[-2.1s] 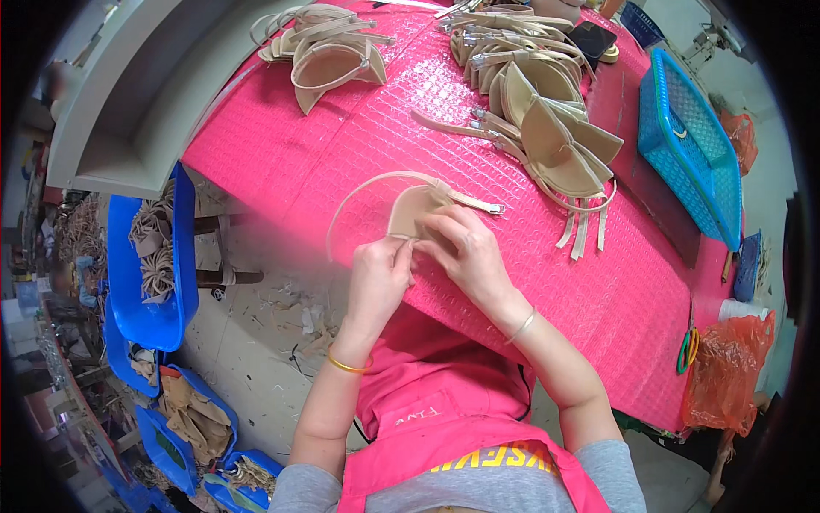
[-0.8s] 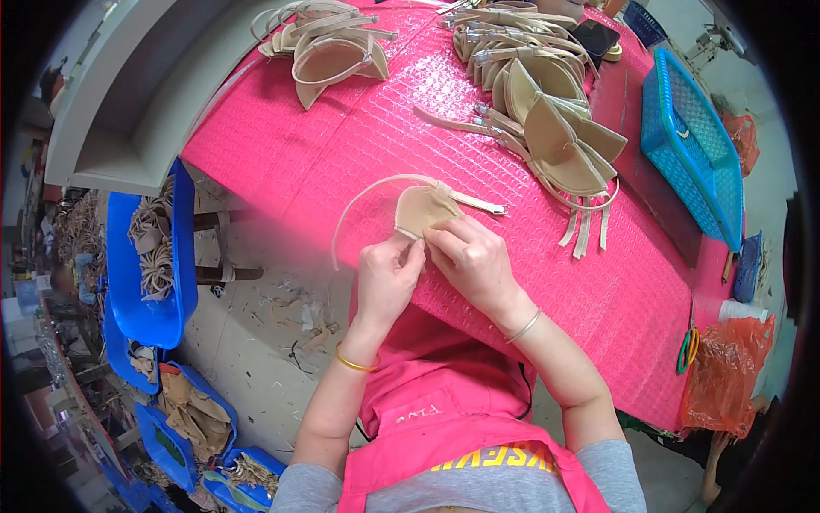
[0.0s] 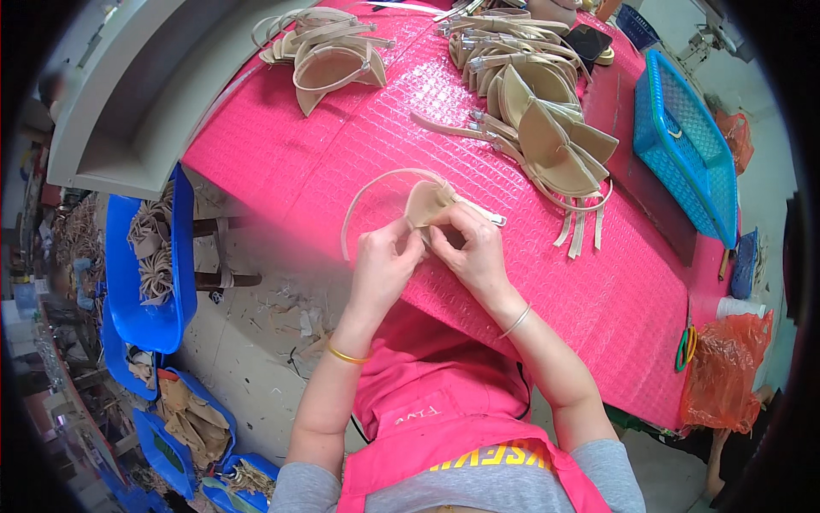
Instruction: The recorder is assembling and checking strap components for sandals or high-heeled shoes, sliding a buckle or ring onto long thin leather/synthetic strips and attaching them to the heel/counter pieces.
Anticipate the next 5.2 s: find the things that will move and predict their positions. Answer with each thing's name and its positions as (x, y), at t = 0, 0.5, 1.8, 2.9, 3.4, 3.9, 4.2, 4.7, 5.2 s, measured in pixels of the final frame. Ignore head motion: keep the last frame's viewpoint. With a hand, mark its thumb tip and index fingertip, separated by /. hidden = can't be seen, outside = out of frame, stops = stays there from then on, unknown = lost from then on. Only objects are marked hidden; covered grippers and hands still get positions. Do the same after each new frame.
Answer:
beige heel piece with buckle strap: (428, 204) (425, 202) (426, 228) (429, 246) (427, 247) (428, 253) (430, 251) (426, 234) (427, 227)
left hand: (416, 232)/(421, 232) (416, 228)/(420, 224) (427, 207)/(424, 196) (418, 221)/(417, 207) (416, 228)/(419, 215) (415, 242)/(422, 222) (421, 248)/(424, 220) (419, 214)/(420, 208) (408, 223)/(400, 212)
right hand: (433, 233)/(438, 223) (430, 228)/(438, 224) (459, 248)/(467, 248) (442, 223)/(436, 213) (448, 227)/(453, 224) (438, 235)/(448, 229) (439, 229)/(448, 224) (450, 228)/(444, 206) (436, 272)/(445, 219)

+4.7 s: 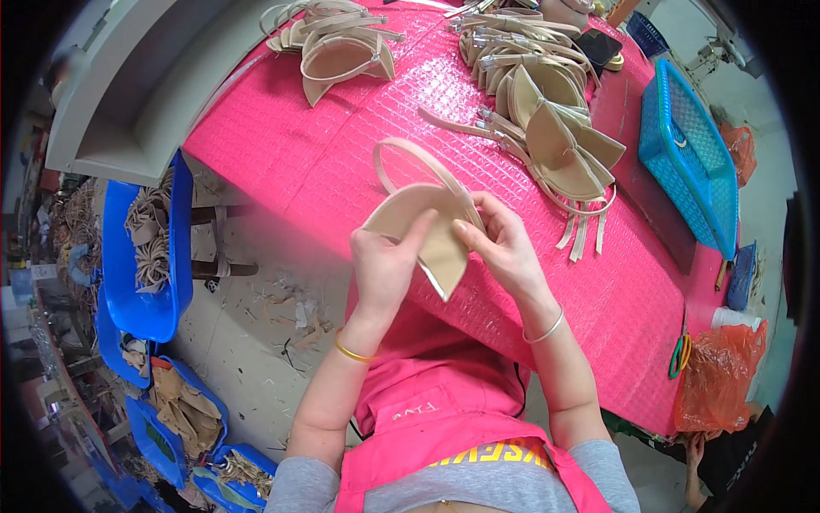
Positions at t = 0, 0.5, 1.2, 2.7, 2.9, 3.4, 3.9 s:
beige heel piece with buckle strap: (430, 231) (431, 225) (406, 211) (411, 186) (407, 226) (399, 244) (394, 245)
left hand: (425, 211)/(426, 205) (413, 219)/(405, 208) (391, 223)/(387, 210) (364, 144)/(367, 134) (371, 149)/(385, 145) (366, 191)/(374, 161) (356, 194)/(369, 169)
right hand: (456, 227)/(450, 204) (439, 270)/(451, 217) (390, 278)/(398, 230) (524, 317)/(527, 303) (466, 242)/(459, 218) (384, 206)/(380, 209) (379, 202)/(369, 200)

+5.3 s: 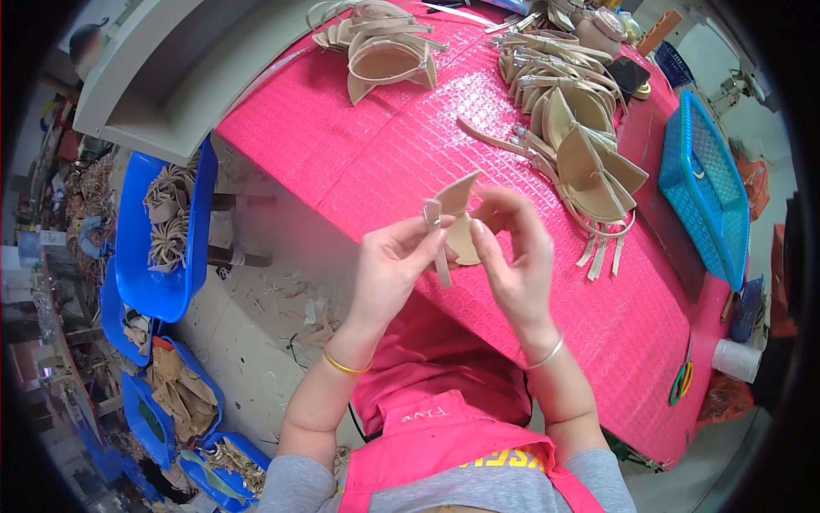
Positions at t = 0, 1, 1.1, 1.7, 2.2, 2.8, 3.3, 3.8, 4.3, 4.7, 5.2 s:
beige heel piece with buckle strap: (455, 221) (453, 231) (456, 234) (441, 236) (433, 259) (412, 251) (424, 242) (386, 86) (408, 41) (419, 48) (419, 48)
beige heel piece with buckle strap: (589, 177) (589, 177) (589, 177) (589, 177) (589, 177) (589, 177) (589, 177) (589, 177) (589, 177) (598, 181) (492, 179)
left hand: (435, 230)/(449, 223) (430, 239)/(455, 236) (431, 241)/(456, 238) (414, 252)/(440, 256) (428, 271)/(439, 268) (407, 242)/(414, 226) (416, 240)/(420, 228) (396, 149)/(408, 126) (403, 81)/(407, 66) (548, 194)/(538, 197) (428, 149)/(404, 119)
right hand: (471, 221)/(465, 204) (466, 252)/(464, 237) (469, 236)/(469, 220) (466, 297)/(469, 294) (451, 234)/(445, 232) (433, 233)/(435, 250) (443, 193)/(432, 201) (422, 80)/(430, 74) (478, 129)/(487, 116) (577, 218)/(576, 209) (520, 343)/(509, 322)

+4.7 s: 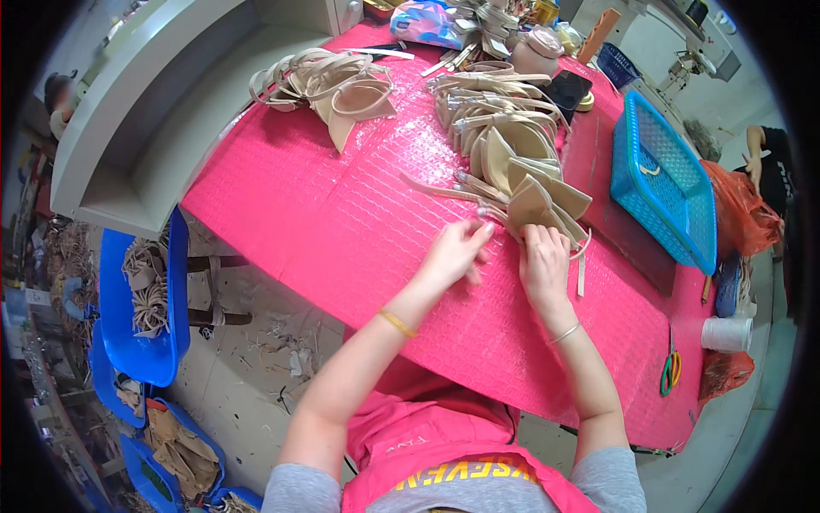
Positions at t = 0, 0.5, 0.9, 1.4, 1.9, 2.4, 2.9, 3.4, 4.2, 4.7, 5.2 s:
beige heel piece with buckle strap: (538, 213) (424, 238) (409, 259) (401, 275) (405, 270) (394, 271) (401, 262) (403, 286) (390, 314) (398, 305) (362, 127)
left hand: (494, 231)/(487, 234) (374, 208)/(349, 181) (365, 214)/(372, 199) (365, 233)/(377, 220) (350, 245)/(347, 232) (373, 264)/(394, 254) (373, 269)/(394, 265) (381, 292)/(402, 294) (373, 293)/(375, 281) (378, 277)/(380, 261) (379, 276)/(384, 253)
right hand: (528, 247)/(525, 238) (485, 376)/(470, 359) (389, 252)/(380, 251) (383, 246)/(377, 243) (408, 238)/(397, 223) (402, 289)/(396, 279) (416, 320)/(404, 314) (405, 260)/(401, 264) (392, 282)/(393, 295) (405, 254)/(401, 225) (439, 206)/(443, 201)

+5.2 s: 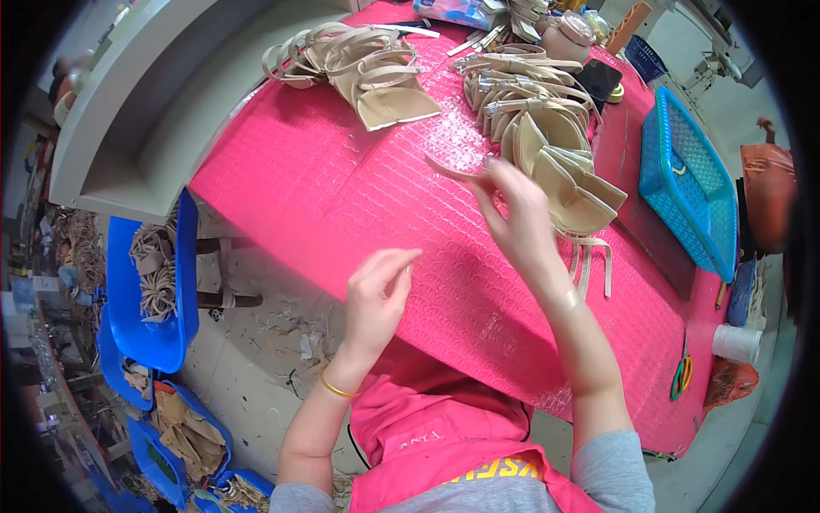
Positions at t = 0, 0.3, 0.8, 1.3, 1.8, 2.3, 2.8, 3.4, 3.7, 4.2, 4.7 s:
beige heel piece with buckle strap: (573, 196) (581, 212) (523, 248) (510, 255) (519, 246) (495, 267) (502, 267) (499, 266) (505, 263) (491, 251) (494, 252)
left hand: (407, 264)/(414, 239) (532, 231)/(530, 224) (468, 211)/(471, 209) (445, 244)/(433, 211) (492, 326)/(492, 327) (486, 288)/(491, 304) (488, 292)/(488, 301) (486, 292)/(487, 303) (484, 287)/(484, 302) (459, 258)/(463, 268) (452, 258)/(456, 259)
right hand: (476, 191)/(481, 186) (568, 237)/(569, 227) (508, 307)/(511, 293) (514, 242)/(520, 220) (562, 251)/(548, 261) (514, 293)/(525, 283) (501, 299)/(505, 300) (502, 300)/(507, 300) (500, 275)/(509, 267) (468, 282)/(473, 258) (484, 263)/(484, 252)

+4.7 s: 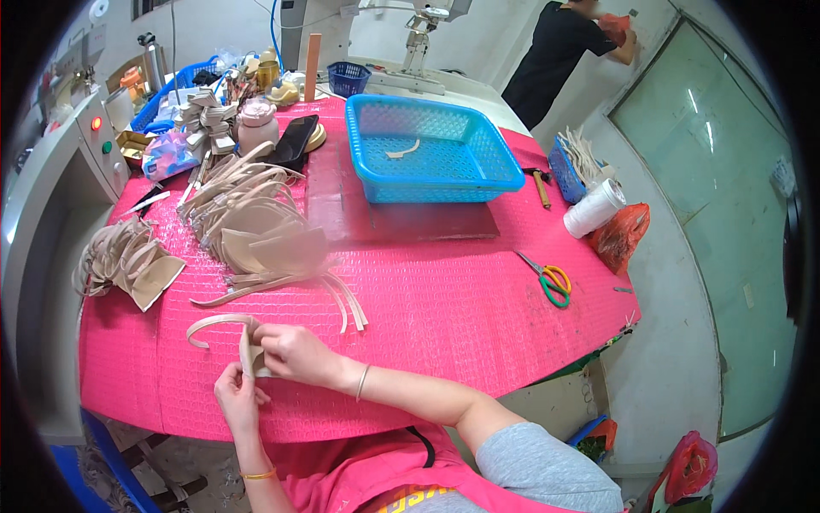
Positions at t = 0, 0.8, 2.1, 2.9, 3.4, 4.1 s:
beige heel piece with buckle strap: (252, 350) (249, 362) (264, 362) (238, 372) (220, 374) (225, 373)
left hand: (251, 368)/(255, 367) (244, 350)/(238, 328) (260, 353)/(260, 340) (226, 367)/(221, 359) (218, 366)/(217, 360) (216, 373)/(214, 368)
right hand: (268, 358)/(262, 351) (271, 348)/(270, 347) (281, 376)/(284, 367) (267, 401)/(243, 355) (258, 407)/(232, 367) (262, 415)/(236, 389)

